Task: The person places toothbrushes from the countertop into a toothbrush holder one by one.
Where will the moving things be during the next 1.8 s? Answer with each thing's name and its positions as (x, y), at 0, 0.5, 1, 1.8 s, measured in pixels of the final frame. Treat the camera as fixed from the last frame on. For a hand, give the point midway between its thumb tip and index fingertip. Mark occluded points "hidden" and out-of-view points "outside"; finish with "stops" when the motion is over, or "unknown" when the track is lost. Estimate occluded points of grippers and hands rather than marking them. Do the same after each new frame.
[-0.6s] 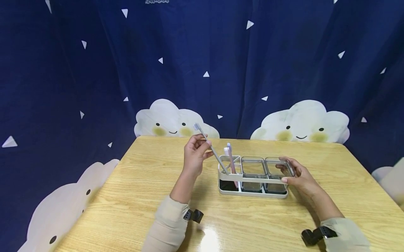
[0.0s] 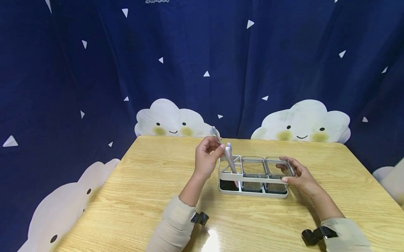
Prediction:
gray-blue toothbrush: (225, 152) (230, 158) (233, 166) (233, 167)
left hand: (224, 144) (230, 150) (234, 157) (231, 162)

